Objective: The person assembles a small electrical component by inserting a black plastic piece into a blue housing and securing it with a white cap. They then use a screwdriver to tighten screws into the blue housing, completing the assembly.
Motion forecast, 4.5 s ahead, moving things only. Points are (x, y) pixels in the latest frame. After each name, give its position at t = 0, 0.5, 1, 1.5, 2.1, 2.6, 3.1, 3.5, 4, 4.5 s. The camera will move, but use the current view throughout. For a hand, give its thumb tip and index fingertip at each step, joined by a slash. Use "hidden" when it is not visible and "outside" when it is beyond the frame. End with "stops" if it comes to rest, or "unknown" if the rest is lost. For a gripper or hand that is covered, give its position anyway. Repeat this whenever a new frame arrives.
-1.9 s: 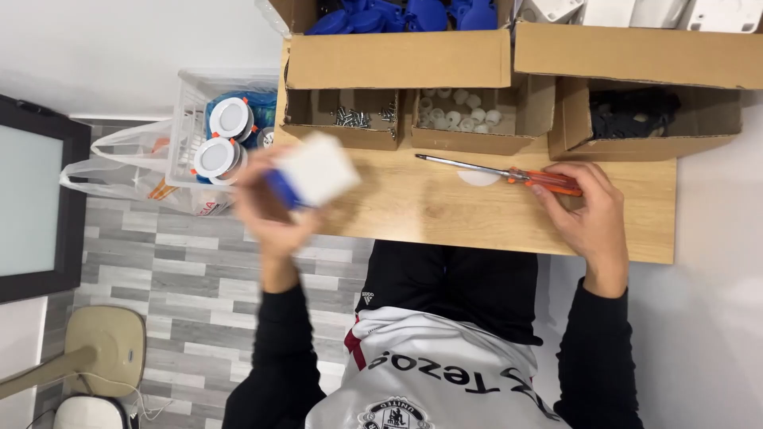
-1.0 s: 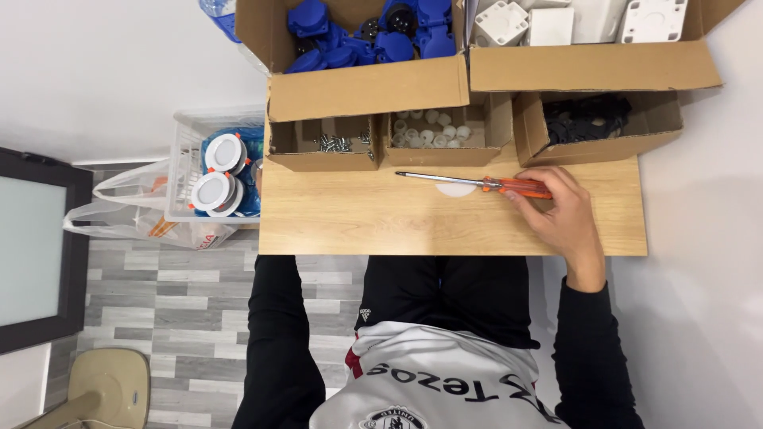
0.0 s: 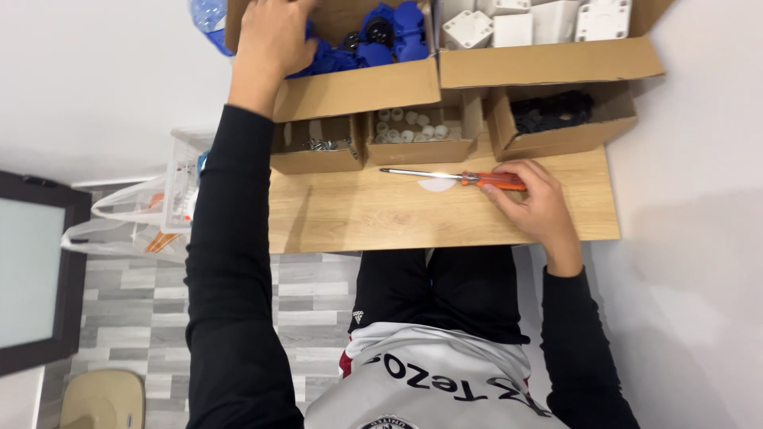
blue socket housing with black core: hidden hidden (369, 123) (438, 224) (440, 223) (443, 223) (442, 221) (439, 220) (433, 222) (430, 215)
flat black gasket: hidden hidden hidden hidden hidden hidden hidden (542, 115) (486, 190) (432, 214)
left hand: (301, 39)/(308, 11) (292, 44)/(300, 13) (393, 145)/(383, 100) (453, 240)/(436, 218) (452, 243)/(435, 224) (453, 243)/(439, 226) (458, 244)/(439, 218) (457, 245)/(435, 201) (451, 253)/(424, 201) (426, 229)/(426, 222)
right hand: (486, 186)/(495, 175) (485, 189)/(493, 175) (525, 159)/(532, 155) (539, 113)/(536, 122) (530, 119)/(547, 117) (547, 121)/(561, 124) (545, 112)/(541, 111) (563, 114)/(560, 113) (506, 189)/(512, 184) (446, 225)/(447, 221)

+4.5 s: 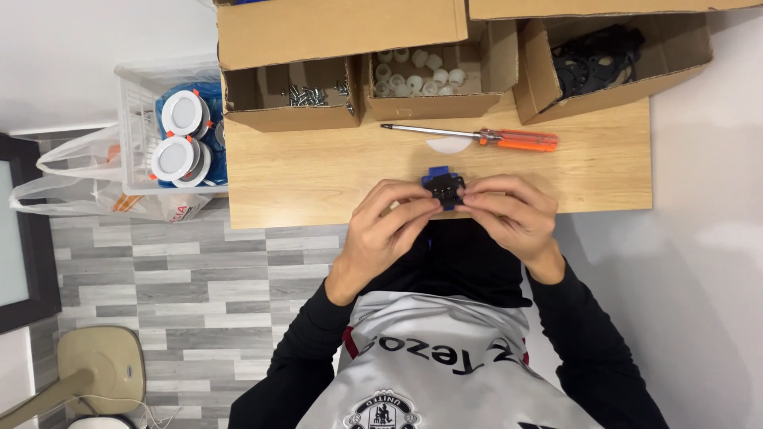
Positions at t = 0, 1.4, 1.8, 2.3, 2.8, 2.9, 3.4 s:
left hand: (438, 207)/(440, 200) (427, 200)/(435, 202) (429, 200)/(436, 199) (425, 204)/(430, 207) (441, 221)/(430, 189) (442, 218)/(435, 177) (445, 214)/(430, 171)
right hand: (460, 199)/(462, 195) (458, 195)/(456, 196) (457, 198)/(455, 197) (459, 204)/(456, 204) (459, 207)/(454, 206) stops

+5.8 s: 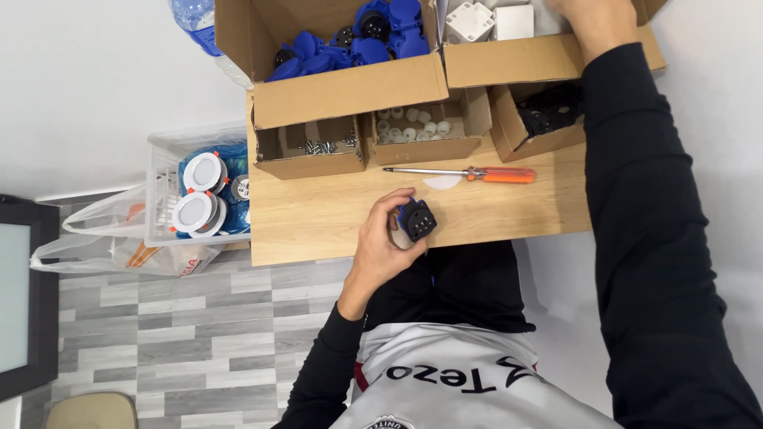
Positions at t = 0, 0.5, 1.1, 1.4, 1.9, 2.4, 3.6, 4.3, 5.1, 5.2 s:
blue socket housing with black core: (415, 219) (413, 214) (401, 221) (413, 223) (434, 222) (442, 225) (441, 228) (444, 237) (437, 219) (435, 218)
white square socket base: hidden hidden (456, 218) (443, 221) (447, 221) (444, 219) (437, 206) (439, 214) (433, 208) (430, 208)
left hand: (426, 236)/(409, 198) (426, 231)/(407, 190) (415, 240)/(395, 189) (425, 246)/(402, 191) (442, 238)/(442, 200) (457, 246)/(450, 200) (450, 239)/(434, 182) (448, 237)/(432, 186) (439, 228)/(434, 190) (436, 224)/(434, 190)

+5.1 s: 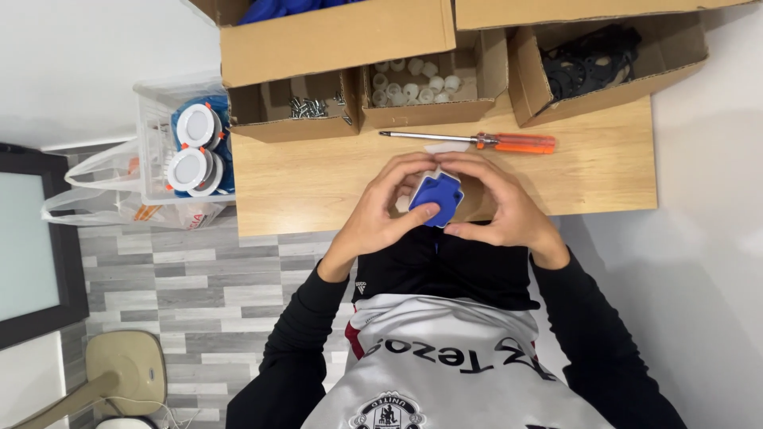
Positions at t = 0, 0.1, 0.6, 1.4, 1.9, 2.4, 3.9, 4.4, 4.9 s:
blue socket housing with black core: (436, 199) (434, 198) (435, 195) (435, 194) (434, 192) (433, 190) (424, 194) (433, 206) (444, 222)
white square socket base: (432, 186) (429, 186) (434, 198) (433, 200) (432, 199) (431, 197) (423, 201) (435, 206) (453, 200)
small white cap: hidden hidden hidden hidden hidden (454, 96) (467, 186) (466, 202) (473, 204)
left hand: (438, 209)/(435, 164) (434, 204)/(435, 164) (436, 179)/(447, 155) (515, 105)/(444, 79) (487, 112)/(434, 108) (462, 109)/(482, 94) (435, 216)/(426, 171) (441, 224)/(437, 185) (452, 233)/(450, 208)
right hand: (441, 232)/(440, 161) (438, 228)/(439, 162) (434, 215)/(438, 165) (433, 217)/(440, 166) (433, 215)/(439, 165) (433, 216)/(439, 163) (468, 194)/(471, 174) (468, 209)/(467, 192) (473, 211)/(474, 199)

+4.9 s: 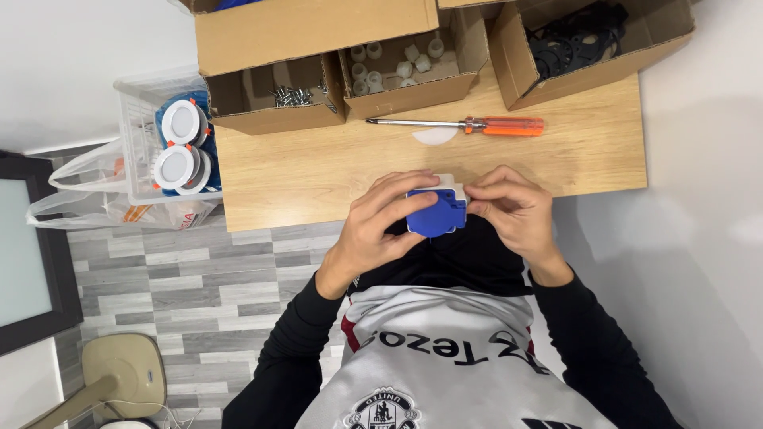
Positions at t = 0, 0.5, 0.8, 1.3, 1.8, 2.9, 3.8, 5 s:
orange-handled screwdriver: (459, 124) (459, 124) (459, 124) (458, 135) (504, 132) (323, 68) (476, 114) (516, 136)
blue socket housing with black core: (436, 213) (449, 214) (432, 187) (432, 186) (431, 185) (437, 179) stops
white square socket base: (445, 191) (456, 190) (430, 195) (431, 196) (428, 198) (439, 193) (428, 182) (428, 182)
left hand: (445, 224)/(441, 198) (455, 226)/(452, 197) (444, 213)/(429, 168) (442, 213)/(429, 167) (431, 203)/(420, 161) (429, 197)/(423, 154) (342, 126)/(313, 90) (283, 172)/(286, 171)
right hand: (467, 202)/(467, 189) (485, 188)/(477, 185) (497, 154)/(513, 136) (506, 153)/(512, 128) (619, 140)/(599, 110) (367, 80)/(375, 67) (583, 122)/(603, 99) (607, 134)/(592, 119)

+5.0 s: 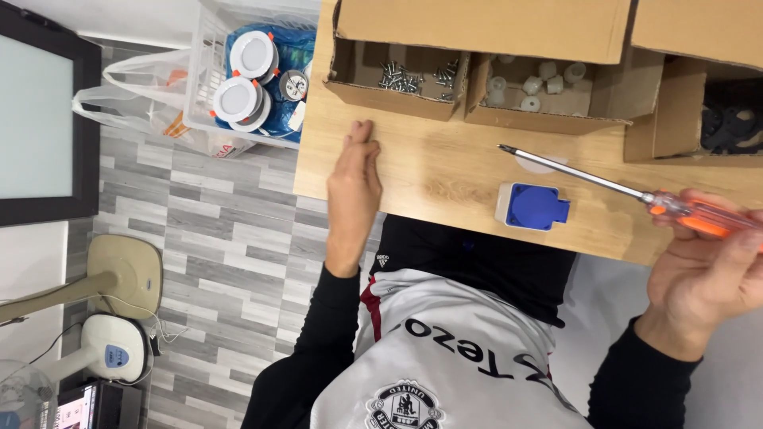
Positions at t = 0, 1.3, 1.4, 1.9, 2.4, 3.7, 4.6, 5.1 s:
orange-handled screwdriver: (646, 198) (614, 224) (616, 225) (615, 225) (671, 238) (710, 248) (720, 277) (701, 244)
blue socket housing with black core: (535, 207) (535, 207) (535, 207) (535, 207) (535, 207) (540, 222) stops
white square socket base: (515, 205) (515, 205) (515, 205) (515, 205) (515, 205) (519, 223) (513, 223) (509, 226)
small metal screw: hidden (470, 190) (471, 190) (474, 192) (517, 223) (620, 246) (608, 300) (599, 279)
left hand: (374, 151)/(377, 150) (464, 196)/(465, 187) (464, 196)/(466, 188) (470, 200)/(471, 191) (510, 234)/(513, 217) (557, 260)/(569, 210) (551, 269)/(566, 219) (552, 271)/(566, 220)
right hand: (754, 231)/(735, 206) (717, 246)/(717, 234) (719, 247)/(719, 234) (719, 249)/(722, 235) outside (719, 272)/outside (726, 286)/outside (652, 208)/outside

